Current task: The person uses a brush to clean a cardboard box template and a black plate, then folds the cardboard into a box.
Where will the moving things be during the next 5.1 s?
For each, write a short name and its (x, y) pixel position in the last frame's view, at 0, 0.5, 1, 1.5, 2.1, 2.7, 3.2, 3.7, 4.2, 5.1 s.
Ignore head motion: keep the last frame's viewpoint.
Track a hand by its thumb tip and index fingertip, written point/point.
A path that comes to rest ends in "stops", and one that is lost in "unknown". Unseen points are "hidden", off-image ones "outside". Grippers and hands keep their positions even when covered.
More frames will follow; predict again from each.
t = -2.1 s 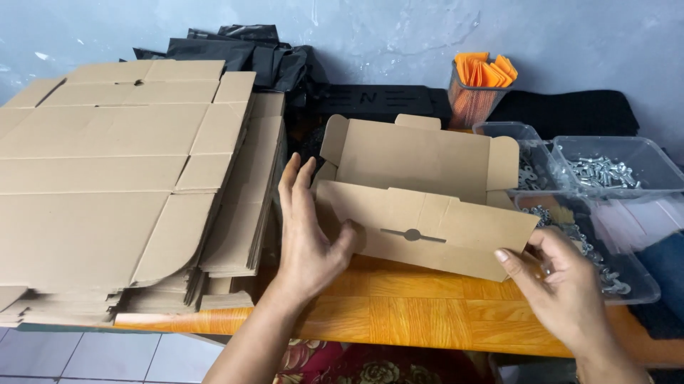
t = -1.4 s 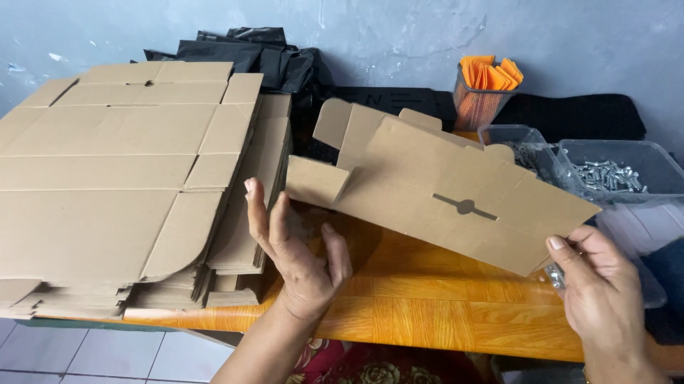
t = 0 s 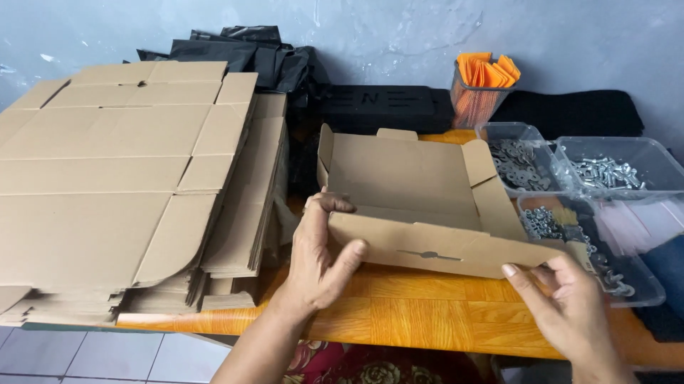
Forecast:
brown cardboard box: (417, 203) (410, 205) (405, 204) (405, 200) (405, 201) (402, 200) (395, 198) (393, 199) (398, 219) (400, 220)
left hand: (356, 241)/(348, 211) (365, 242)/(343, 212) (367, 234)/(329, 199) (370, 230)/(354, 202) (392, 272)/(354, 256) (393, 270)/(363, 249) (384, 255)/(385, 258) (388, 263)/(397, 262) (396, 287)/(411, 282) (386, 290)/(397, 299)
right hand: (511, 271)/(514, 260) (500, 273)/(515, 226) (496, 266)/(530, 208) (491, 255)/(494, 224) (468, 278)/(480, 257) (439, 263)/(445, 265) (430, 266)/(450, 266) (449, 248)/(461, 229) (484, 238)/(490, 194) (496, 246)/(496, 202)

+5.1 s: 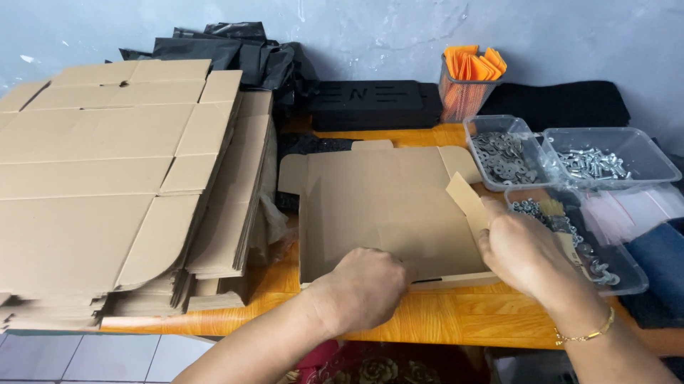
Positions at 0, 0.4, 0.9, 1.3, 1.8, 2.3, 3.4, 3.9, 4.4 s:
left hand: (376, 288)/(388, 297) (360, 203)/(335, 189) (329, 212)/(327, 210) (342, 198)/(334, 211) (343, 207)/(329, 203) (344, 209)/(330, 207) (347, 206)/(329, 206) (320, 214)/(323, 207) (314, 203)/(317, 195)
right hand: (486, 241)/(484, 197) (478, 222)/(493, 183) (470, 213)/(457, 204) (467, 183)/(472, 195) (461, 181)/(467, 156) (453, 182)/(445, 160) (450, 161)/(452, 137) (454, 153)/(463, 147) (462, 146)/(472, 139)

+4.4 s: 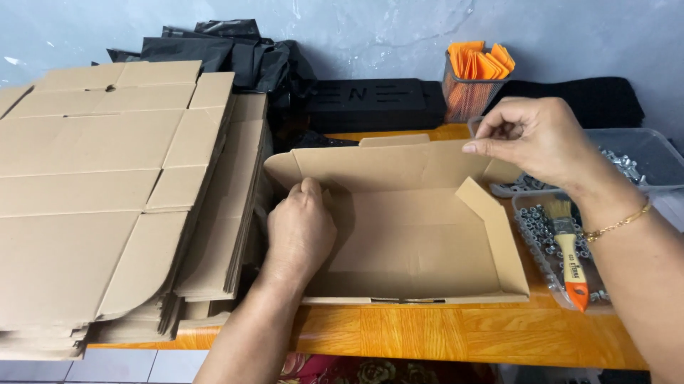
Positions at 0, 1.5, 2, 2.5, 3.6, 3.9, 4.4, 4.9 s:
brown cardboard box: (404, 224) (418, 242) (420, 249) (415, 245) (404, 259) (406, 264) (404, 231) (392, 214)
left hand: (311, 212)/(314, 204) (334, 206)/(314, 184) (330, 199)/(306, 171) (325, 211)/(298, 165) (328, 225)/(323, 194) (329, 221)/(309, 198) (332, 214)/(314, 164) (298, 208)/(302, 183)
right hand: (467, 154)/(478, 146) (489, 204)/(492, 172) (486, 208)/(488, 162) (487, 201)/(489, 152) (471, 245)/(472, 196) (484, 246)/(495, 219) (492, 226)/(490, 216) (463, 230)/(476, 183)

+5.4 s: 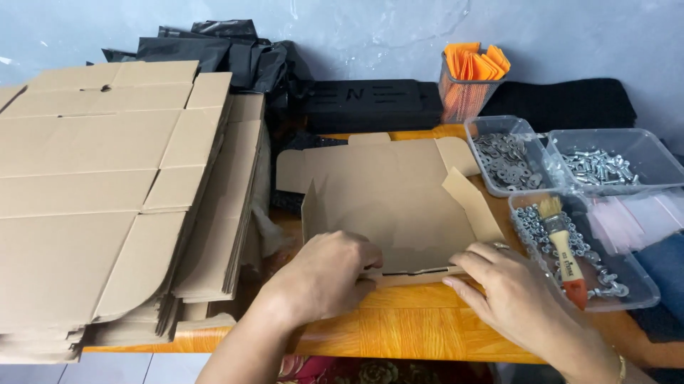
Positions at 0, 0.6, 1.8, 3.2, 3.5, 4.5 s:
brown cardboard box: (387, 211) (387, 205) (386, 200) (386, 204) (386, 193) (398, 196)
black slotted plate with N cutout: (357, 93) (357, 93) (351, 87) (364, 88) (399, 88) (417, 117)
left hand: (363, 287)/(370, 272) (343, 278)/(360, 287) (422, 241)/(391, 255) (376, 279)/(380, 260) (365, 258)/(368, 270) (361, 176)/(348, 146)
right hand: (448, 282)/(451, 260) (429, 280)/(448, 272) (396, 130)/(386, 101) (441, 100)/(436, 108) (477, 108)/(487, 127) (490, 142)/(490, 146)

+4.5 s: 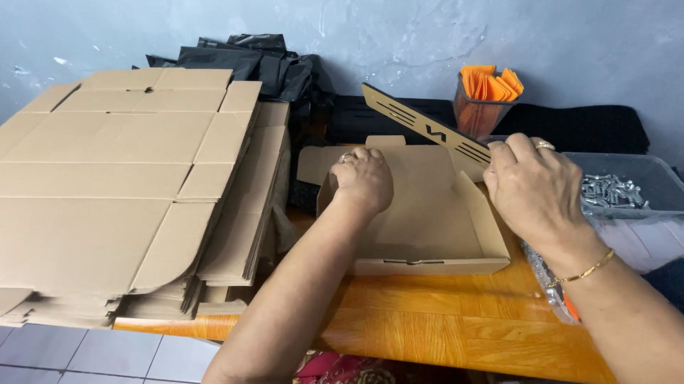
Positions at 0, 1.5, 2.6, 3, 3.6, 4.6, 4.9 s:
brown cardboard box: (411, 208) (411, 206) (410, 202) (407, 171) (408, 156) stops
black slotted plate with N cutout: (435, 133) (442, 140) (476, 110) (469, 121) (444, 160) (424, 214) (422, 216)
paintbrush with orange-tipped handle: (569, 304) (569, 304) (569, 304) (569, 304) hidden (595, 244) (585, 241)
left hand: (377, 186)/(367, 157) (396, 191)/(360, 143) (361, 157)/(365, 139) (355, 126)/(363, 118) (359, 80)/(396, 129) (376, 164)/(391, 160) (376, 165)/(387, 164)
right hand: (503, 160)/(503, 164) (510, 169)/(509, 167) (554, 146)/(550, 132) (551, 158)/(542, 143) (533, 205)/(521, 204) (603, 280)/(597, 255) (609, 256)/(622, 233)

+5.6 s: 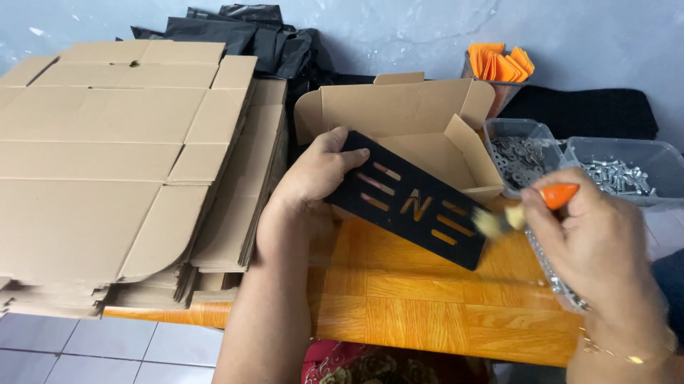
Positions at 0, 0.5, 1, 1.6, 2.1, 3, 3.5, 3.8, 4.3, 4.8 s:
black slotted plate with N cutout: (411, 203) (413, 204) (414, 210) (422, 205) (425, 210) (412, 202) (411, 204) (409, 204) (410, 204) (414, 205)
paintbrush with orange-tipped handle: (520, 213) (510, 209) (443, 205) (470, 229) (455, 202) (536, 229) (546, 200) (547, 221) (556, 195) (494, 199)
left hand: (368, 151)/(371, 153) (367, 153)/(370, 153) (368, 151)/(374, 147) (364, 114)/(391, 151) (352, 103)/(394, 124) (369, 141)/(371, 146) (370, 142)/(373, 146) (367, 143)/(369, 148) (367, 144)/(369, 150) (370, 139)/(374, 149)
right hand: (522, 200)/(533, 200) (515, 196)/(520, 195) (458, 230)/(446, 207) (478, 231)/(467, 211) (466, 222)/(460, 203) (546, 225)/(531, 216) (556, 183)/(543, 186) (547, 184)/(547, 194) (563, 173)/(560, 182) (495, 197)/(497, 194)

